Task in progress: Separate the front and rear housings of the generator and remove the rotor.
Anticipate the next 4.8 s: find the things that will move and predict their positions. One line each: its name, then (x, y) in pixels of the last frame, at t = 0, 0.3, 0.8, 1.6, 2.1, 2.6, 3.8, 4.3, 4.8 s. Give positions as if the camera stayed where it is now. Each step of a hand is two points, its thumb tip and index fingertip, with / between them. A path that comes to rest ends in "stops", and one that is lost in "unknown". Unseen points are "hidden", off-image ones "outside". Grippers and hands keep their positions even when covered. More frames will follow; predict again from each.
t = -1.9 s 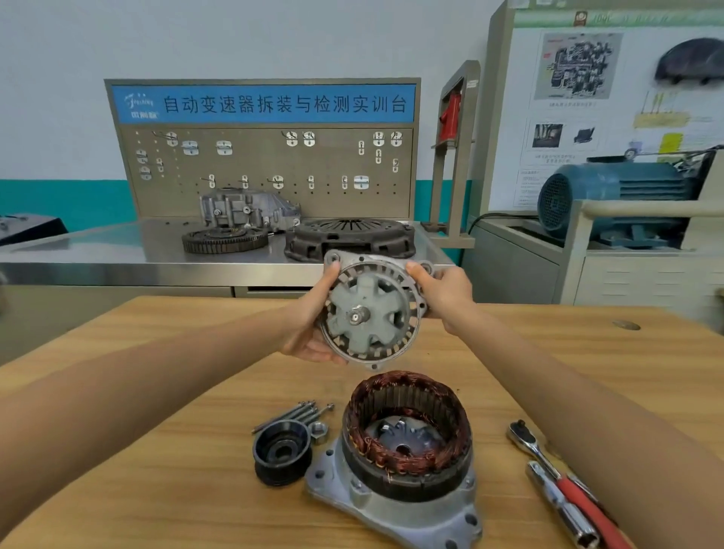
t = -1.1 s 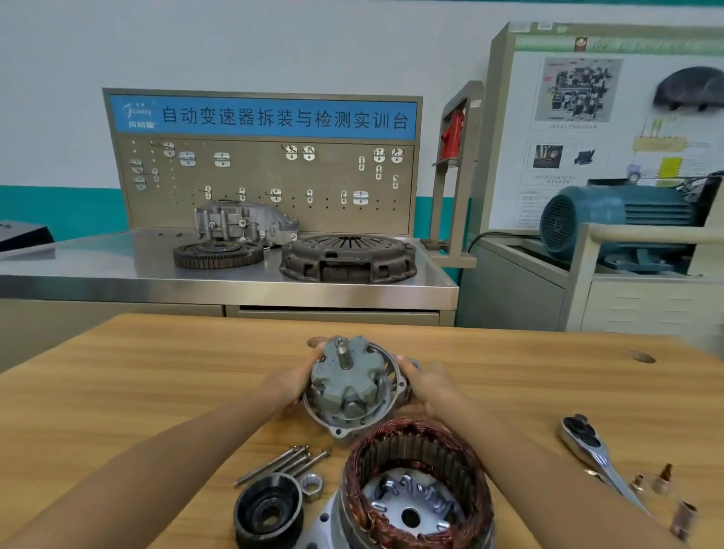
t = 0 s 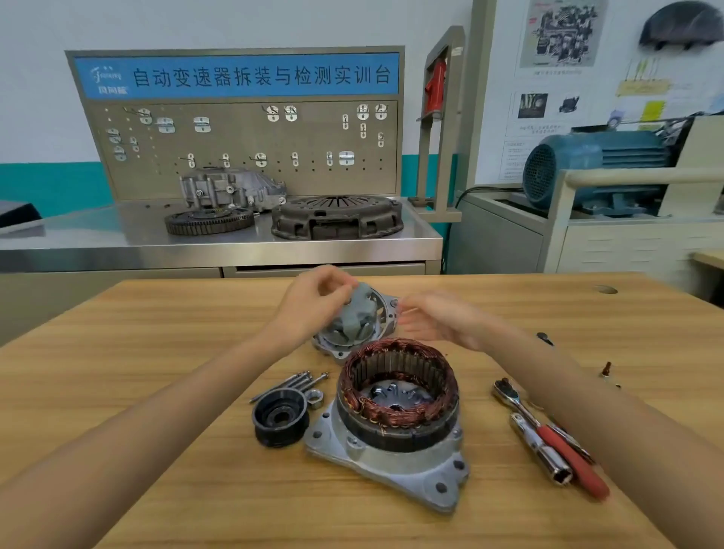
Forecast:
shiny metal fan plate: (400, 397) (400, 397) hidden hidden hidden (376, 392) (393, 402) (388, 395) (394, 387)
left hand: (350, 285)/(359, 284) (405, 389)/(405, 386) (407, 389)/(393, 382) (409, 386)/(400, 385) (395, 390)/(387, 394) (396, 398)/(400, 365) unknown
right hand: (397, 306)/(395, 314) (398, 356)/(405, 359) (400, 391)/(407, 362) (402, 383)/(407, 375) (405, 376)/(407, 371) (398, 375)/(406, 377) (404, 374)/(423, 376) (392, 372)/(410, 368) (398, 348)/(414, 369)

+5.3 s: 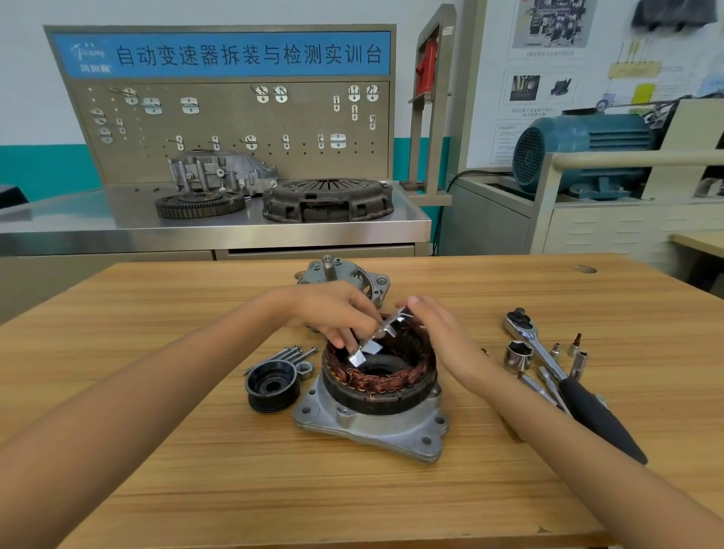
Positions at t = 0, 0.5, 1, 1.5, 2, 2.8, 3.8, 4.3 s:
shiny metal fan plate: (379, 336) (381, 323) (385, 322) (422, 293) (424, 321) hidden hidden (422, 313)
flanged housing with copper-wound stator: (378, 389) (378, 389) (378, 389) (378, 389) (380, 389) (378, 385) (383, 388) (394, 389)
left hand: (376, 330)/(385, 328) (360, 324)/(376, 328) (369, 308)/(377, 314) (379, 321)/(378, 313) (431, 385)/(389, 389) (356, 348)/(338, 337) (344, 346)/(342, 339) (363, 351)/(379, 336)
right hand: (402, 296)/(387, 302) (392, 292)/(383, 303) (385, 288)/(390, 294) (439, 285)/(438, 293) (441, 299)/(450, 298) (396, 352)/(401, 327) (397, 339)/(386, 317) (403, 337)/(402, 338)

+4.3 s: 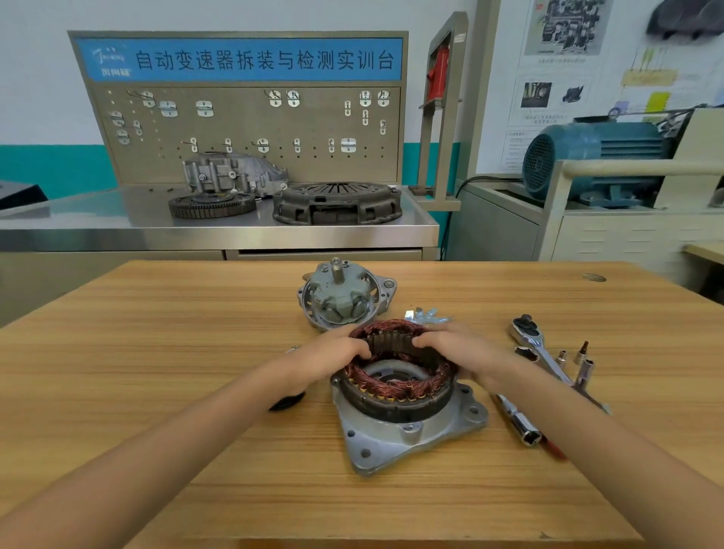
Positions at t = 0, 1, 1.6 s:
flanged housing with copper-wound stator: (398, 392) (393, 380) (389, 368)
left hand: (368, 352)/(385, 338) (352, 324)/(375, 316) (337, 305)/(346, 287)
right hand: (408, 340)/(407, 341) (432, 315)/(404, 310) (435, 300)/(412, 301)

